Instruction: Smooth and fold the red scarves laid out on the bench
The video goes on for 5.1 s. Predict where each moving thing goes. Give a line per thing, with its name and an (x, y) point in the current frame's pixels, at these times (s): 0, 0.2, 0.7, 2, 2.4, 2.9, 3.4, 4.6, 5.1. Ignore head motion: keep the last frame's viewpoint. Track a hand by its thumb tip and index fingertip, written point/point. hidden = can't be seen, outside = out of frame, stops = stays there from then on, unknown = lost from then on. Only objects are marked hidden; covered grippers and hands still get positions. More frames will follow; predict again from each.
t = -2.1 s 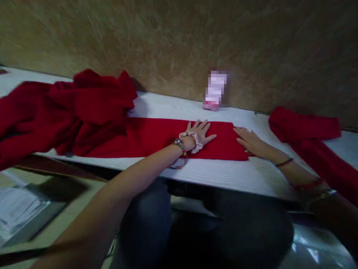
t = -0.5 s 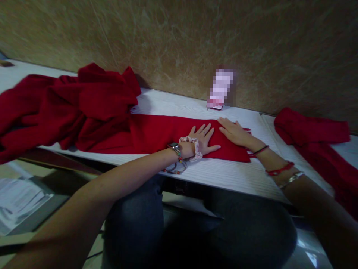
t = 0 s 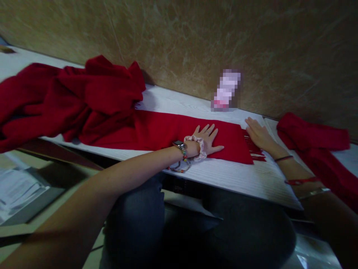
long red fringed scarf: (178, 132) (177, 132) (177, 132) (208, 141) (208, 141) (205, 139) (198, 138) (195, 139) (192, 138)
heap of red scarves: (70, 101) (70, 101) (70, 101) (70, 101) (70, 101) (70, 101) (70, 101) (71, 101) (66, 82)
right hand: (245, 127)/(242, 120) (229, 133)/(223, 123) (249, 139)/(246, 127) (252, 146)/(247, 135) (245, 138)/(242, 126) (212, 135)/(211, 125) (212, 135)/(211, 125) (210, 138)/(206, 128) (212, 138)/(208, 128)

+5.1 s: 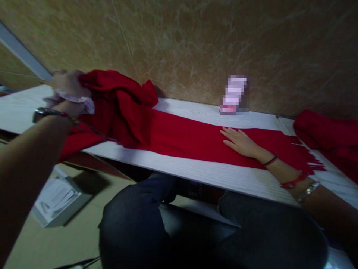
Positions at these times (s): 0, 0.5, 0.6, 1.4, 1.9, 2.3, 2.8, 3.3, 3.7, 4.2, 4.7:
heap of red scarves: (101, 105) (90, 117) stops
left hand: (101, 85)/(95, 78) (169, 146)/(173, 135) (166, 146)/(170, 136) (151, 146)/(167, 142) (154, 146)/(161, 143) (150, 153)/(158, 149) (182, 156)/(188, 142) (188, 150)/(194, 140) (193, 151)/(193, 135) (197, 149)/(197, 134) (191, 144)/(190, 132)

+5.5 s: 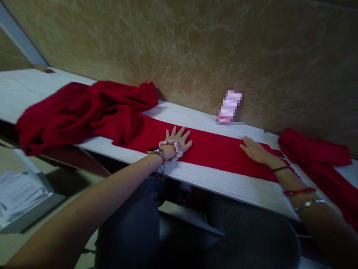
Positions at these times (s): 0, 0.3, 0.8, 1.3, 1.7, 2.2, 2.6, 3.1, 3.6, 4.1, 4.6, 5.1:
long red fringed scarf: (201, 149) (198, 148) (201, 149) (206, 150) (207, 150) (192, 147) (192, 146) (195, 144) (198, 143) (211, 133) (197, 142) (202, 142)
right hand: (238, 145)/(239, 138) (206, 148)/(205, 136) (246, 157)/(244, 146) (230, 146)/(229, 138) (249, 144)/(251, 137) (200, 150)/(196, 141) (201, 152)/(196, 142) (203, 164)/(192, 160) (200, 156)/(199, 158) (239, 143)/(232, 139) (290, 172)/(279, 164) (286, 178)/(275, 168)

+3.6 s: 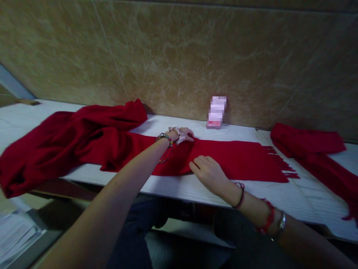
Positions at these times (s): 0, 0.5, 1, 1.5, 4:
long red fringed scarf: (191, 152) (202, 142) (191, 152) (196, 150) (194, 152)
left hand: (192, 141)/(192, 140) (211, 119)/(213, 116) (263, 130)/(263, 130) (261, 143)/(262, 139) (246, 167)/(245, 161)
right hand: (194, 168)/(193, 170) (229, 149)/(222, 146) (287, 169)/(275, 162) (286, 176)/(272, 166) (278, 165)/(272, 166)

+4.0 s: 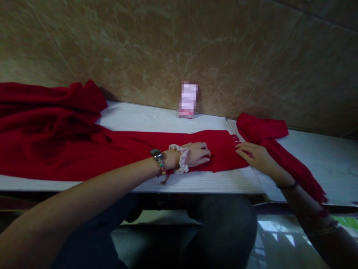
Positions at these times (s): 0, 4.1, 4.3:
long red fringed scarf: (162, 144) (153, 139) (152, 136)
left hand: (211, 155)/(211, 149) (171, 155)/(173, 154) (170, 159)/(177, 154)
right hand: (237, 151)/(233, 152) (202, 163)/(203, 166) (199, 152)/(196, 147)

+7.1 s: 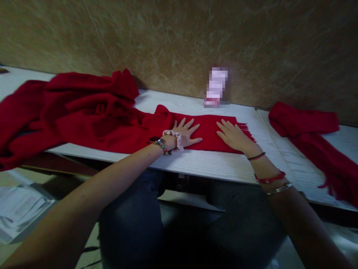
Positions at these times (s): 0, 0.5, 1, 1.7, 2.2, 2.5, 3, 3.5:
long red fringed scarf: (173, 124) (174, 124) (173, 124) (202, 134) (193, 131) (190, 131) stops
left hand: (201, 140)/(198, 125) (200, 139)/(198, 125) (202, 141)/(199, 125) (194, 143)/(195, 131) (171, 141)/(182, 127) (156, 130)/(172, 119) (161, 133)/(172, 119) (166, 146)/(171, 128)
right hand: (218, 132)/(216, 123) (215, 133)/(212, 122) (225, 128)/(224, 117) (240, 139)/(235, 130) (198, 148)/(193, 138) (200, 146)/(192, 140) (198, 147)/(189, 140) (206, 144)/(192, 139)

